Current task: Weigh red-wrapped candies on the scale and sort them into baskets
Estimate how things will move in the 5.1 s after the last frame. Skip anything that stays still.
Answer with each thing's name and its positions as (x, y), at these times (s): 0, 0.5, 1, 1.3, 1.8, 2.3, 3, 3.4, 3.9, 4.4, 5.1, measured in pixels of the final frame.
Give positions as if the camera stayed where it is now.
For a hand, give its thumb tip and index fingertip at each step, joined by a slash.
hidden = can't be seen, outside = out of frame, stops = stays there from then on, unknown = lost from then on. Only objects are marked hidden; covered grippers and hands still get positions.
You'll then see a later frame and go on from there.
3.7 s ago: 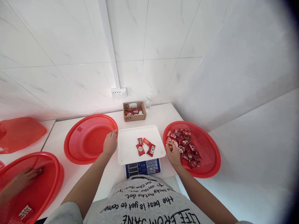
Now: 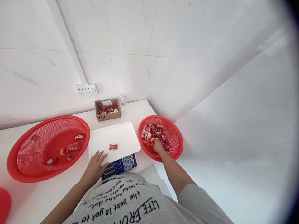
dark red candy packet: hidden hidden hidden hidden (109, 143) (102, 144) stops
bunch of dark red candy packets: hidden hidden hidden hidden (128, 138) (119, 150) (120, 146) (119, 147) (118, 148) (123, 144) (115, 142)

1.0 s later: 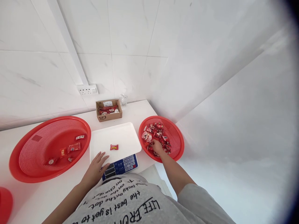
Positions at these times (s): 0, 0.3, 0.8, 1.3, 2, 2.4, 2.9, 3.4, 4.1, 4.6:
dark red candy packet: hidden hidden (110, 143) (103, 145) stops
bunch of dark red candy packets: hidden hidden (129, 138) (120, 150) (121, 146) (120, 147) (119, 148) (124, 144) (116, 142) (116, 139)
left hand: (108, 163)/(109, 157) (108, 162)/(110, 156) (112, 164)/(114, 155) (116, 159)/(114, 146) (121, 150)/(123, 141) (118, 151)/(122, 144) (118, 155)/(121, 146) (125, 155)/(128, 144) (117, 152)/(120, 141) (97, 146)/(93, 138)
right hand: (151, 145)/(150, 143) (153, 139)/(153, 136) (127, 139)/(128, 138) (127, 149)/(127, 142) (153, 154)/(154, 148) (147, 148)/(148, 149) (136, 138)/(135, 134) (142, 142)/(141, 137) (142, 146)/(143, 143) (142, 147)/(143, 144)

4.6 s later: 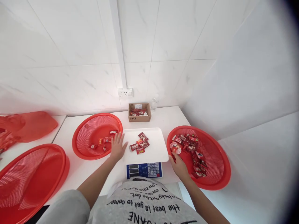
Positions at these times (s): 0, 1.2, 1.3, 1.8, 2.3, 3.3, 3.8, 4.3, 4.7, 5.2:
red plastic basket: (30, 182) hidden hidden (79, 180) (89, 176) (89, 176) (89, 176) (90, 175) (89, 165) (88, 152)
red plastic basket: (97, 136) hidden hidden (71, 128) (45, 146) (39, 156) (34, 158) (27, 162) stops

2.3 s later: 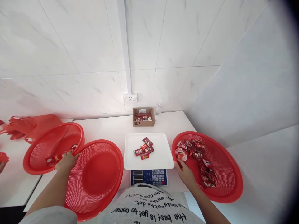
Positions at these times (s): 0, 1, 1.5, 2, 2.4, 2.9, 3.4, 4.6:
red plastic basket: (93, 179) (93, 179) (93, 179) (94, 179) (94, 168) (93, 155) stops
red plastic basket: (54, 147) (49, 157) (46, 159) (43, 161) stops
dark red candy packet: (139, 152) (139, 152) (139, 152) (139, 152) (139, 152) (139, 152) (141, 149) (105, 145)
left hand: (79, 150)/(70, 153) (79, 155)/(71, 159) unknown

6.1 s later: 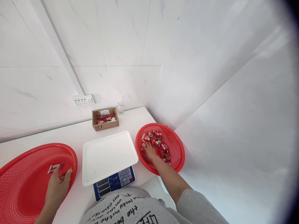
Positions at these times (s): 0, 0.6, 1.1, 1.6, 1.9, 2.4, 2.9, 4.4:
bunch of dark red candy packets: (63, 176) (62, 183) stops
round pink and white packet: (145, 146) (147, 145) (109, 160) (105, 160) (105, 158) (105, 158) (106, 157) (104, 163)
orange-red candy: hidden (153, 141) (127, 153) (123, 152) (123, 152) (120, 154) (119, 154) (117, 156)
left hand: (71, 168)/(65, 164) (107, 161)/(104, 153) (111, 158)/(105, 150) (122, 163)/(122, 151) (123, 159)/(121, 149) (120, 158)/(121, 152) (118, 158)/(119, 153) (115, 163)/(116, 154)
right hand: (145, 153)/(141, 146) (148, 143)/(149, 136) (123, 157)/(121, 144) (146, 148)/(144, 141) unknown

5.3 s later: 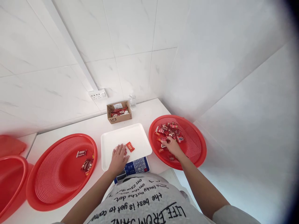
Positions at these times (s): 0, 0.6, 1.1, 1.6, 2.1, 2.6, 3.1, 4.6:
round pink and white packet: (118, 151) (118, 151) hidden hidden hidden hidden hidden (126, 148)
orange-red candy: (130, 147) (130, 147) (130, 147) (130, 147) (130, 147) (130, 147) (130, 147) (127, 137)
dark red candy packet: (164, 143) (130, 137) (130, 137) (130, 137) (130, 137) (130, 137) (130, 137) hidden
left hand: (126, 155)/(126, 146) (131, 156)/(130, 145) (130, 146)/(130, 139) (129, 153)/(128, 144) (129, 154)/(129, 145) unknown
right hand: (162, 140)/(164, 141) (150, 136)/(150, 134) (172, 143)/(173, 140) (164, 146)/(168, 137) (162, 156)/(160, 149) (161, 145)/(161, 142) (161, 151)/(158, 148) (169, 145)/(168, 145)

